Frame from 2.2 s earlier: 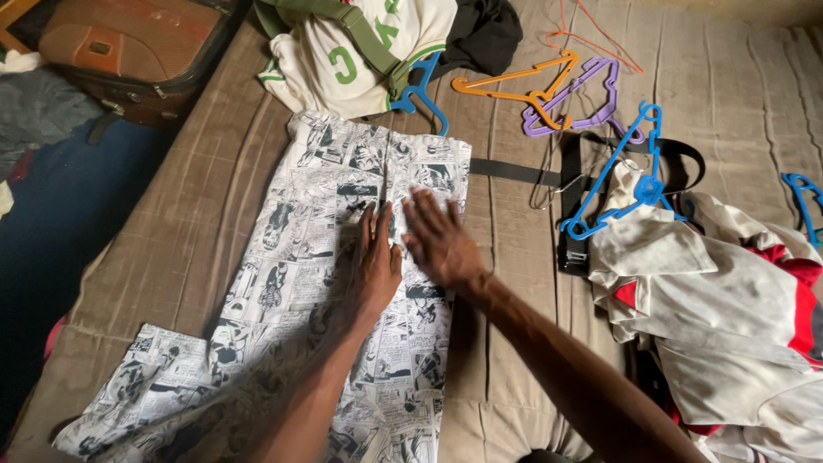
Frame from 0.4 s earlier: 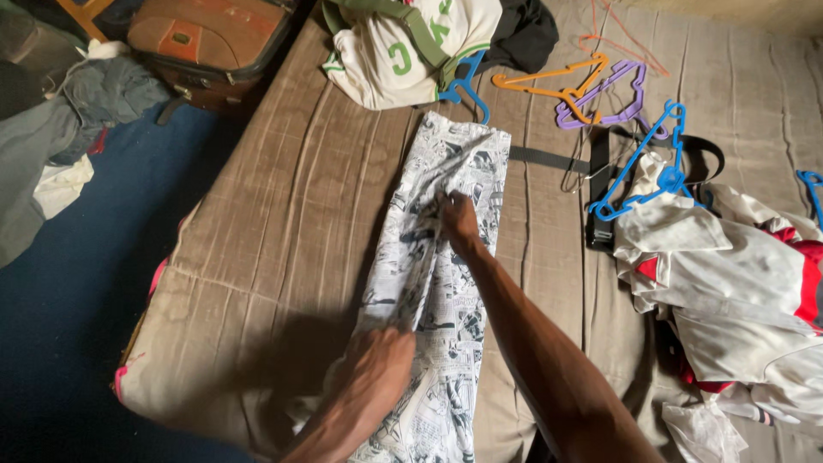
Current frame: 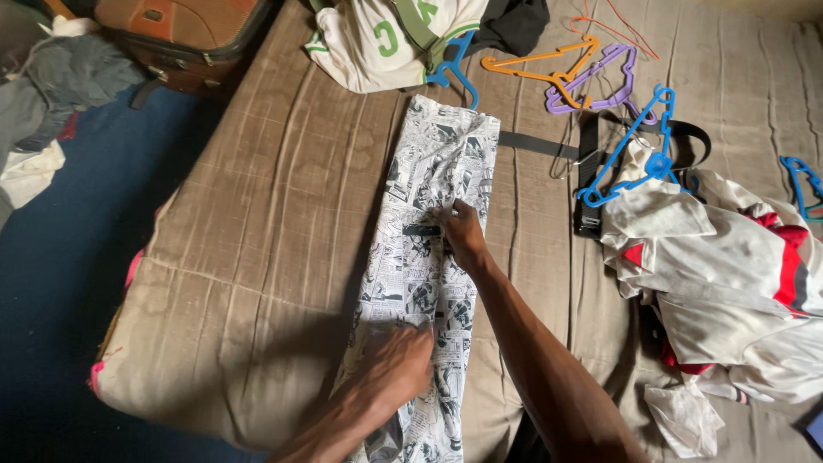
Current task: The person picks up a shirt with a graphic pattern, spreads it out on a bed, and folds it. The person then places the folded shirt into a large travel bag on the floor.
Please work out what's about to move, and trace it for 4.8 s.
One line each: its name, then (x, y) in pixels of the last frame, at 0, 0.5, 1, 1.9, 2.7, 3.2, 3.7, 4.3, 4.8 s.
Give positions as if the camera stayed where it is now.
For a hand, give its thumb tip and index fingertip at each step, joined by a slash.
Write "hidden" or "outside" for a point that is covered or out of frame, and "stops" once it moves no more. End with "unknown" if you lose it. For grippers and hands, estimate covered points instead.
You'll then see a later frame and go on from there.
black-and-white comic print shirt: (424, 283) (436, 275) (441, 248) (437, 230) (439, 216) (436, 205) (435, 235) (423, 262) (428, 253)
left hand: (420, 362)/(428, 340) (438, 295)/(424, 260) (433, 282)/(417, 240) (443, 171)/(437, 137) (430, 108)/(424, 107) (403, 140)/(408, 126) (401, 193)/(402, 183) (390, 246)/(399, 243) (413, 250)/(417, 231)
right hand: (436, 209)/(437, 215) (420, 219)/(435, 180) (420, 165)/(420, 133) (448, 158)/(450, 128) (500, 126)/(513, 118) (497, 152)/(495, 152) (496, 212)/(487, 207) (474, 264)/(464, 247) (434, 275)/(437, 248)

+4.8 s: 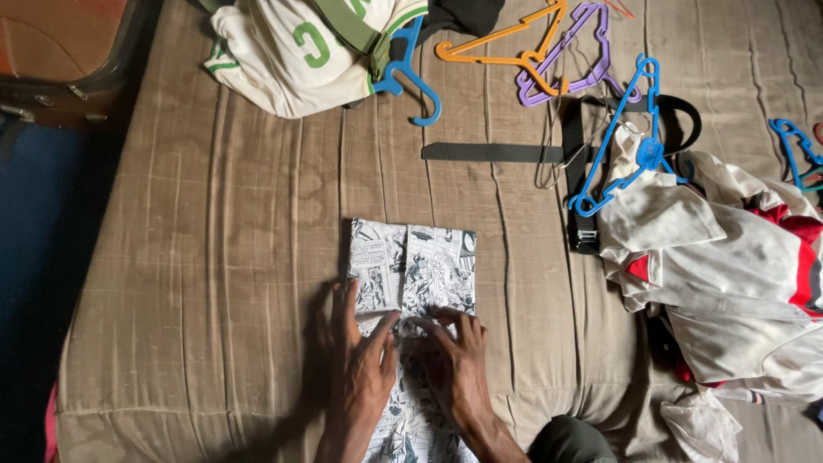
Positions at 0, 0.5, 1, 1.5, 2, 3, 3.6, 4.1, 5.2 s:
black-and-white comic print shirt: (411, 334) (412, 341) (411, 338) (410, 339) (406, 340) (417, 255) (416, 248) (417, 257) (425, 311)
left hand: (394, 339)/(393, 316) (390, 346)/(394, 342) (402, 354)/(400, 337) (394, 349)/(396, 347) (390, 250)/(375, 208) (351, 132)/(349, 129) (355, 139)/(354, 127) (352, 183)/(355, 161) (372, 322)/(376, 302)
right hand: (424, 353)/(420, 321) (439, 342)/(434, 326) (427, 343)/(419, 325) (427, 360)/(423, 321) (427, 256)/(441, 216) (449, 146)/(452, 119) (450, 131)/(457, 134) (489, 165)/(483, 155) (496, 301)/(483, 286)

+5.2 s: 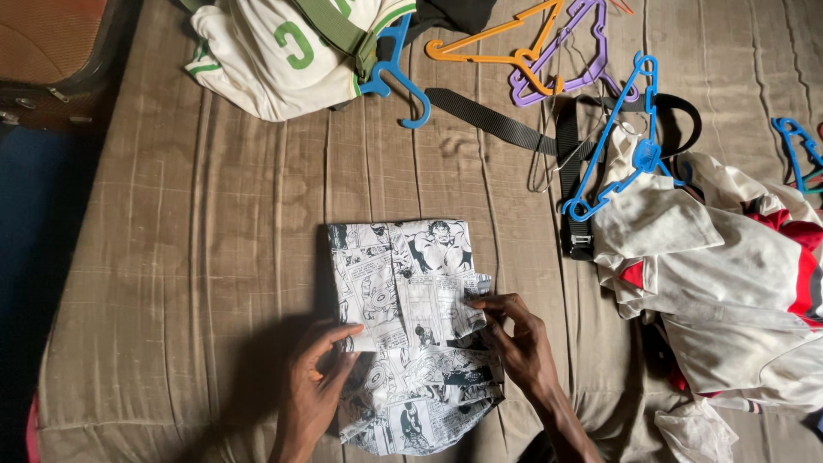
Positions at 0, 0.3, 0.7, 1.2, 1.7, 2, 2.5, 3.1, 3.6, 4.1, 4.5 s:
black-and-white comic print shirt: (411, 337) (414, 326) (403, 273) (404, 262) (400, 282) (399, 286) (400, 285) (403, 285) (405, 285) (404, 281) (398, 278)
left hand: (356, 351)/(360, 330) (349, 274)/(349, 275) (340, 113)/(333, 123) (398, 271)/(380, 239) (461, 423)/(425, 328) (401, 345)/(379, 327) (371, 339)/(374, 329) (347, 378)/(332, 354) (391, 311)/(372, 276) (420, 266)/(402, 250) (377, 304)/(378, 260)
right hand: (486, 325)/(473, 309) (492, 254)/(484, 246) (450, 115)/(449, 118) (494, 273)/(495, 262) (484, 292)/(483, 291) (432, 331)/(439, 301) (411, 383)/(449, 341) (430, 395)/(438, 352) (444, 389)/(447, 349) (454, 390)/(458, 366) (411, 323)/(396, 277)

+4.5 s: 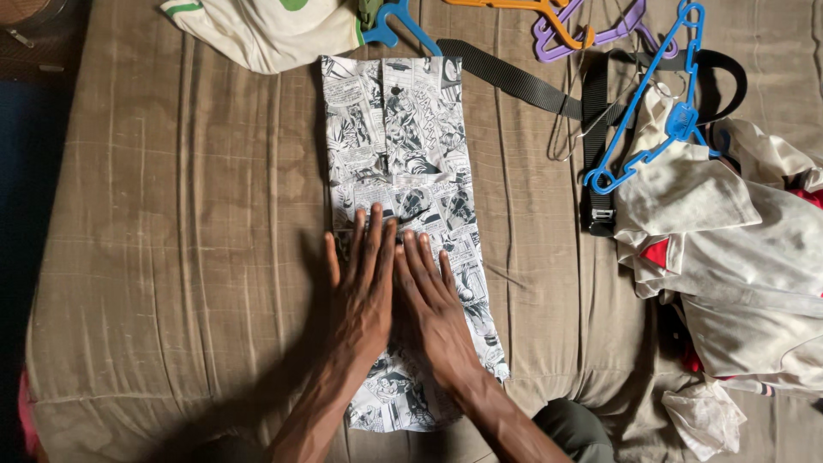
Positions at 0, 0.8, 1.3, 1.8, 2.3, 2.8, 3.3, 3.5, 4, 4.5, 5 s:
black-and-white comic print shirt: (406, 244) (407, 251) (411, 242) (409, 219) (413, 294) (415, 299) (409, 302) (408, 303) (413, 294) (414, 246) (415, 290)
left hand: (383, 270)/(386, 225) (382, 323)/(355, 265) (351, 98)/(315, 78) (353, 103)/(354, 92) (360, 270)/(366, 249) (366, 293)/(340, 265) (380, 273)/(376, 225) (389, 254)/(395, 206) (357, 192)/(331, 147) (355, 162)/(344, 145) (378, 371)/(378, 350)
right hand: (419, 290)/(404, 243) (449, 344)/(465, 292) (449, 104)/(463, 95) (463, 102)/(465, 108) (485, 254)/(481, 235) (493, 267)/(493, 241) (431, 270)/(431, 223) (408, 250)/(404, 202) (443, 195)/(454, 147) (480, 162)/(481, 150) (492, 338)/(463, 295)

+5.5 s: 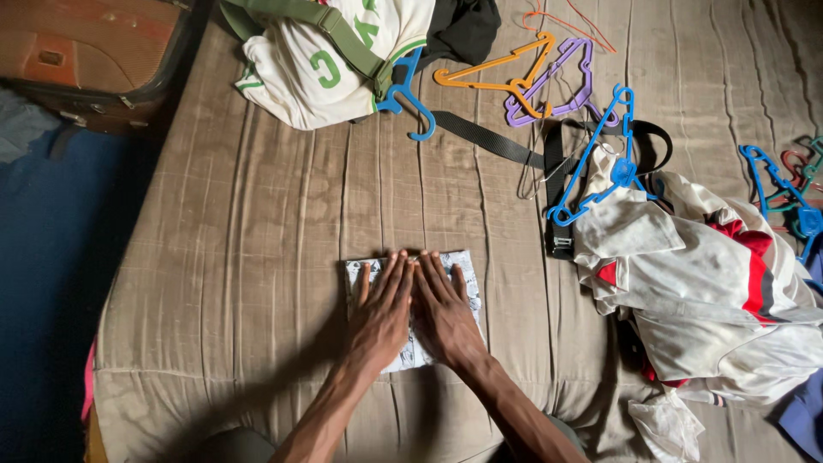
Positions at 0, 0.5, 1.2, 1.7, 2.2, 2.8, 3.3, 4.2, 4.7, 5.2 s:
black-and-white comic print shirt: (413, 310) (406, 314) (409, 313) (402, 303) (410, 348) hidden hidden hidden hidden hidden
left hand: (409, 297)/(409, 260) (381, 278)/(357, 242) (397, 329)/(363, 290) (393, 321)/(356, 284) (368, 329)/(357, 302) unknown
right hand: (410, 302)/(412, 260) (436, 276)/(451, 240) (443, 312)/(475, 279) (438, 301)/(473, 270) (460, 335)/(456, 329) unknown

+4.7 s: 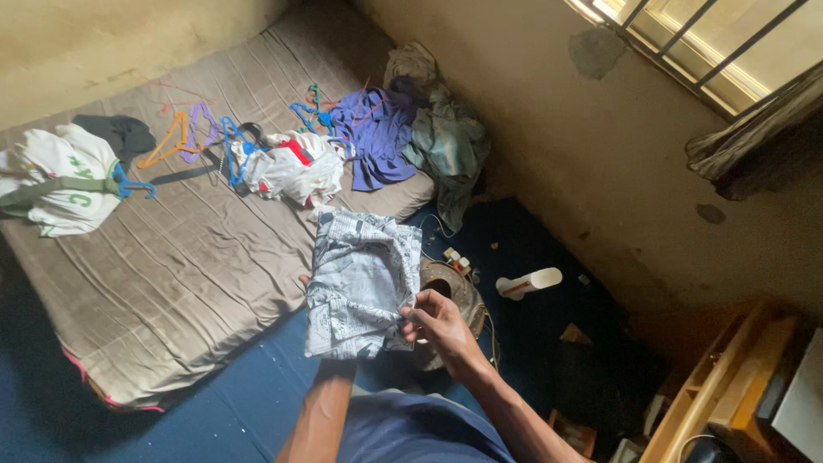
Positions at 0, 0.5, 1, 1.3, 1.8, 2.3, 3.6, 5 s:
black-and-white comic print shirt: (363, 286) (395, 223) (406, 184) (407, 183) (403, 184) (412, 189) (424, 207) (440, 205)
left hand: (317, 266)/(345, 245) (356, 204)/(383, 192) (364, 167)/(394, 159) (364, 167)/(395, 160) (365, 169)/(396, 161) (373, 174)/(408, 169) (393, 175)/(431, 180) (393, 175)/(423, 176)
right hand: (404, 310)/(408, 312) (437, 246)/(436, 246) (450, 199)/(442, 204) (435, 203)/(448, 203) (440, 226)/(433, 212) (445, 179)/(460, 158) (437, 175)/(434, 150) (478, 198)/(469, 196)

